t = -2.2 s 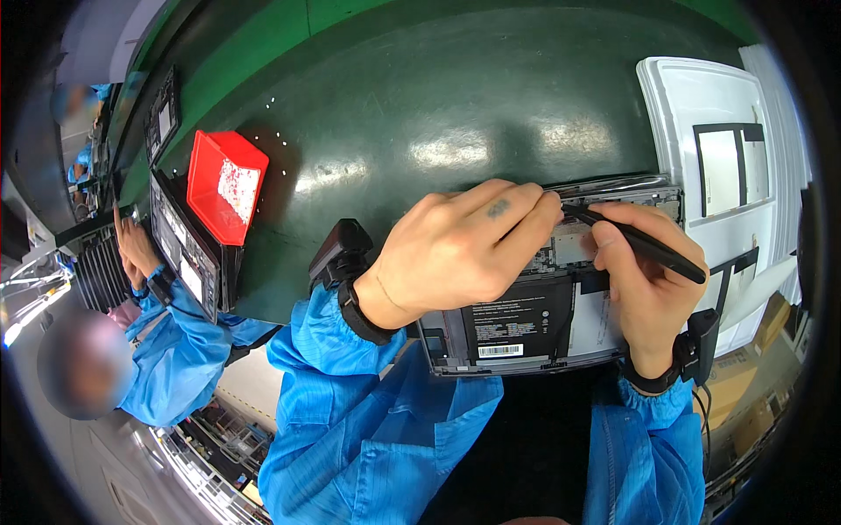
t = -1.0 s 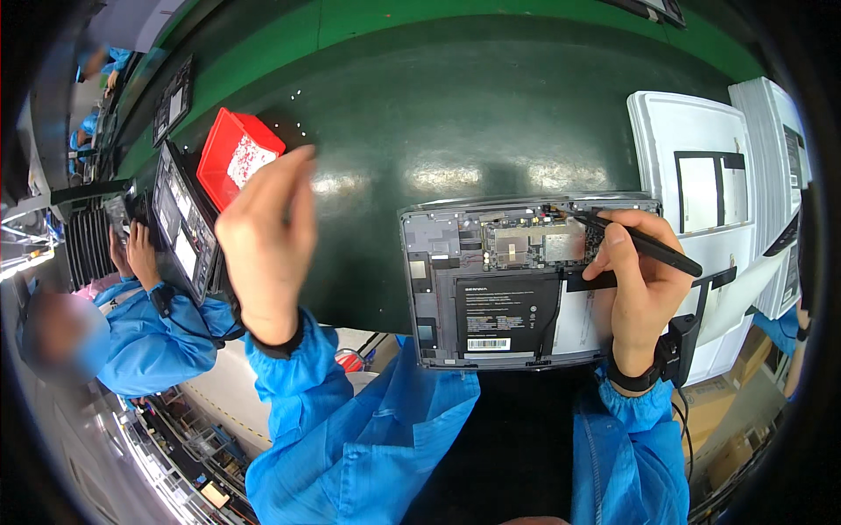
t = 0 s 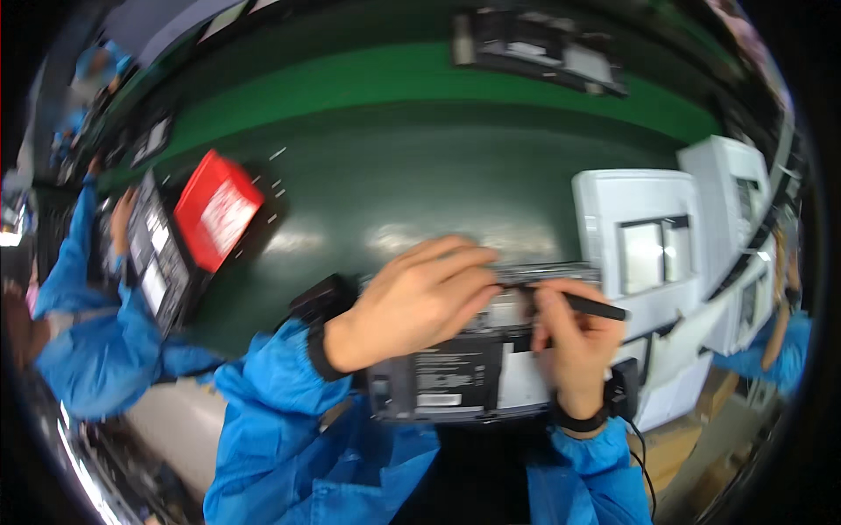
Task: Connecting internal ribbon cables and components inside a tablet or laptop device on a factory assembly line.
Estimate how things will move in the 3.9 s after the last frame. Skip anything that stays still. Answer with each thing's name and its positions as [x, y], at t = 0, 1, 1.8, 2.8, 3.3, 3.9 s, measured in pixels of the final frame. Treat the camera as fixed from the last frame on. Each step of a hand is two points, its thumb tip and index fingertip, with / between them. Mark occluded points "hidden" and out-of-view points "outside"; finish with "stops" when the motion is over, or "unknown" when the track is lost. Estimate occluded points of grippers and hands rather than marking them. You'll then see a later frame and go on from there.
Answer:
black tweezers: [572, 301] [574, 294] [559, 301] [629, 333] [581, 292] [576, 295]
left hand: [487, 296]/[485, 279] [489, 283]/[488, 265] [463, 313]/[484, 286] [353, 337]/[354, 313] [481, 315]/[498, 286] [477, 322]/[493, 284]
right hand: [543, 296]/[541, 286] [542, 288]/[542, 277] [521, 299]/[526, 280] [597, 325]/[603, 302] [549, 290]/[554, 270] [545, 293]/[547, 274]

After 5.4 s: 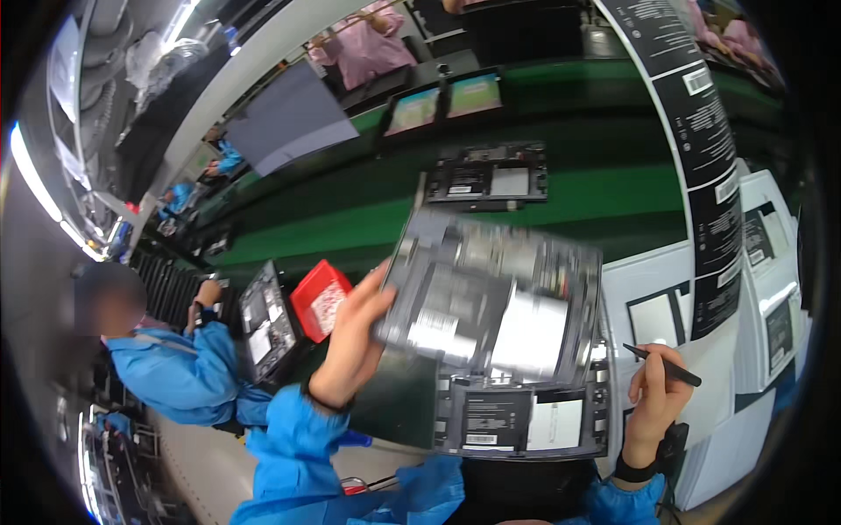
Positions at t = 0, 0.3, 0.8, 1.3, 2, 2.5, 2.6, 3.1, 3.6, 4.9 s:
black tweezers: [664, 365] [627, 372] [627, 364] [560, 364] [560, 368] [553, 369] [555, 367] [563, 363] [571, 361] [574, 358]
open tablet with exposed battery and circuit board: [493, 295] [463, 168] [397, 234] stops
open tablet with exposed battery and circuit board: [522, 411] [522, 411] [537, 387] [519, 393] [512, 405] stops
left hand: [393, 300]/[399, 270] [398, 168]/[405, 166] [523, 363]/[529, 339] [508, 359]/[512, 348] [511, 362]/[513, 351] [508, 361]/[512, 351] [510, 360]/[513, 349] [509, 359]/[510, 349] [352, 326]/[348, 318] [514, 363]/[515, 350]
right hand: [649, 353]/[643, 349] [606, 366]/[608, 357] [603, 362]/[607, 348] [537, 362]/[545, 348] [535, 364]/[540, 353] [530, 365]/[533, 352] [531, 365]/[533, 352] [540, 360]/[545, 345] [544, 358]/[549, 347] [552, 352]/[555, 345]

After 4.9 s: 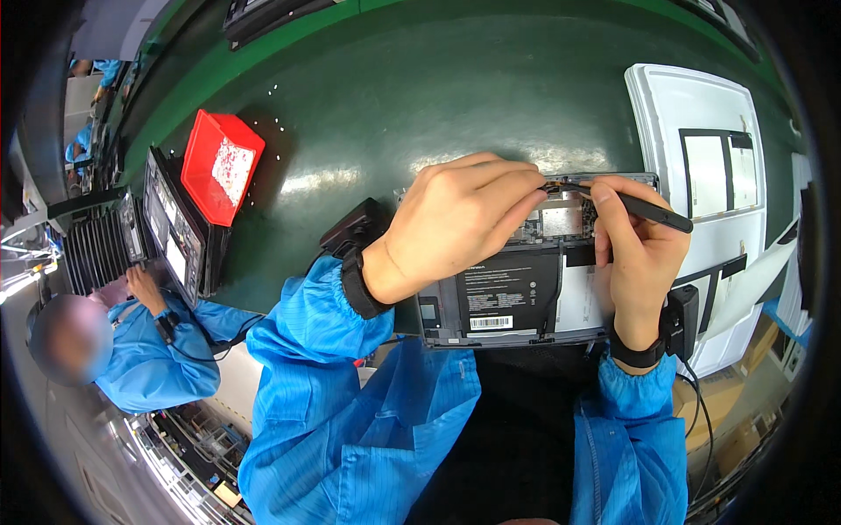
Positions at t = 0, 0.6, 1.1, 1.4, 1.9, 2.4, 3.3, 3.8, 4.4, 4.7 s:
black tweezers: [628, 205] [619, 202] [633, 214] [597, 200] [626, 220] [615, 216] [600, 233] [628, 220] [656, 244] [707, 250]
open tablet with exposed battery and circuit board: [528, 262] [528, 262] [528, 262] [528, 262] [528, 262] [528, 262] [528, 262] [528, 262] [522, 247] [515, 224]
left hand: [535, 200]/[535, 180] [530, 195]/[527, 177] [515, 208]/[544, 186] [472, 208]/[523, 172] [514, 232]/[540, 195] [515, 231]/[534, 193] [513, 233]/[534, 194] [493, 220]/[530, 190] [413, 266]/[406, 224] [364, 228]/[347, 159]
right hand: [596, 190]/[596, 177] [583, 190]/[582, 178] [594, 196]/[592, 187] [568, 187]/[572, 177] [593, 205]/[595, 190] [578, 207]/[583, 187] [569, 208]/[573, 189] [579, 203]/[575, 191] [631, 229]/[632, 215] [688, 230]/[689, 207]

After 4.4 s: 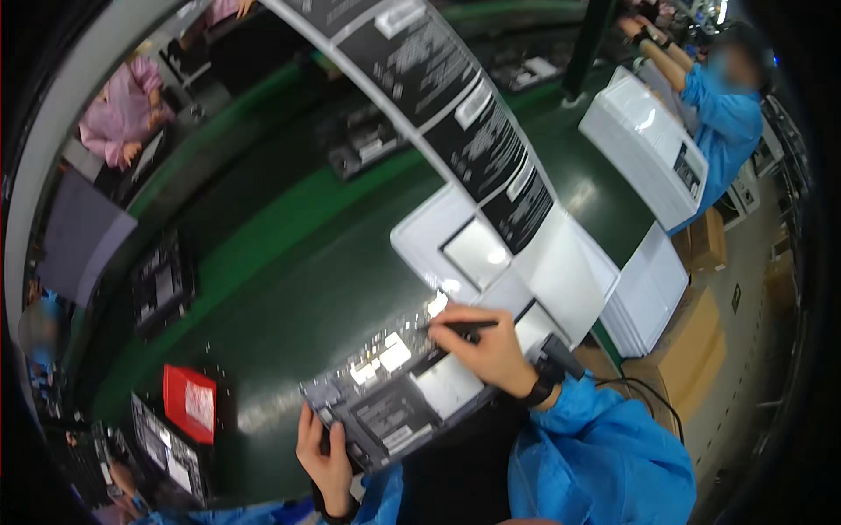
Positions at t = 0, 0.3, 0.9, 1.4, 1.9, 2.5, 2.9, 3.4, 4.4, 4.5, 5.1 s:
black tweezers: [463, 325] [503, 295] [509, 298] [492, 307] [494, 296] [515, 301] [492, 304] [440, 341] [499, 262] [502, 258] [576, 235]
open tablet with exposed battery and circuit board: [394, 383] [354, 374] [224, 235] stops
open tablet with exposed battery and circuit board: [368, 138] [368, 138] [368, 138] [337, 161] [353, 151] [335, 262] [380, 367] [381, 362] [382, 366] [382, 366] [410, 396]
stack of white plastic battery trays: [497, 278] [497, 278] [497, 278] [497, 278] [497, 278] [497, 278] [497, 278] [497, 278] [563, 213] [563, 212] [545, 227]
left hand: [338, 427]/[322, 405] [290, 410]/[268, 377] [235, 231]/[219, 211] [331, 195]/[314, 173] [319, 180]/[302, 176] [256, 344]/[241, 310] [318, 431]/[303, 416] [368, 350]/[339, 310] [370, 355]/[343, 316] [367, 352]/[341, 317] [381, 370]/[366, 351]
right hand: [436, 331]/[435, 323] [476, 300]/[471, 286] [490, 297]/[483, 292] [469, 310]/[466, 304] [471, 297]/[469, 292] [489, 298]/[486, 287] [469, 311]/[471, 297] [428, 355]/[424, 330] [489, 263]/[486, 252] [491, 259]/[487, 249] [558, 233]/[549, 221]

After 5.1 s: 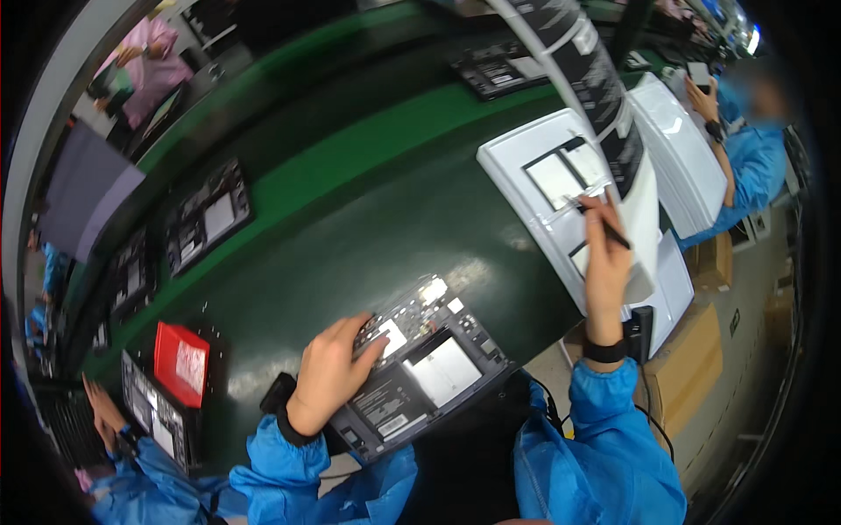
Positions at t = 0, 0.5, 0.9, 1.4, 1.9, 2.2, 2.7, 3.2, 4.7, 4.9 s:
black tweezers: [602, 223] [524, 274] [432, 325] [434, 333] [434, 334] [441, 330] [431, 336] [432, 335] [437, 323] [438, 323]
open tablet with exposed battery and circuit board: [410, 371] [398, 371] stops
stack of white plastic battery trays: [572, 210] [550, 224] stops
left hand: [382, 341]/[368, 319] [391, 332]/[382, 317] [381, 343]/[375, 336] [384, 354]/[378, 338] [382, 354]/[378, 338] [380, 354]/[376, 341] [380, 351]/[375, 340] [380, 350]/[376, 336] [381, 347]/[372, 339] [379, 344]/[368, 335]
right hand: [584, 218]/[575, 205] [507, 275]/[496, 258] [414, 335]/[410, 315] [412, 344]/[411, 325] [412, 344]/[410, 327] [418, 339]/[417, 324] [405, 344]/[405, 328] [406, 344]/[406, 329] [412, 332]/[411, 321] [412, 331]/[410, 320]

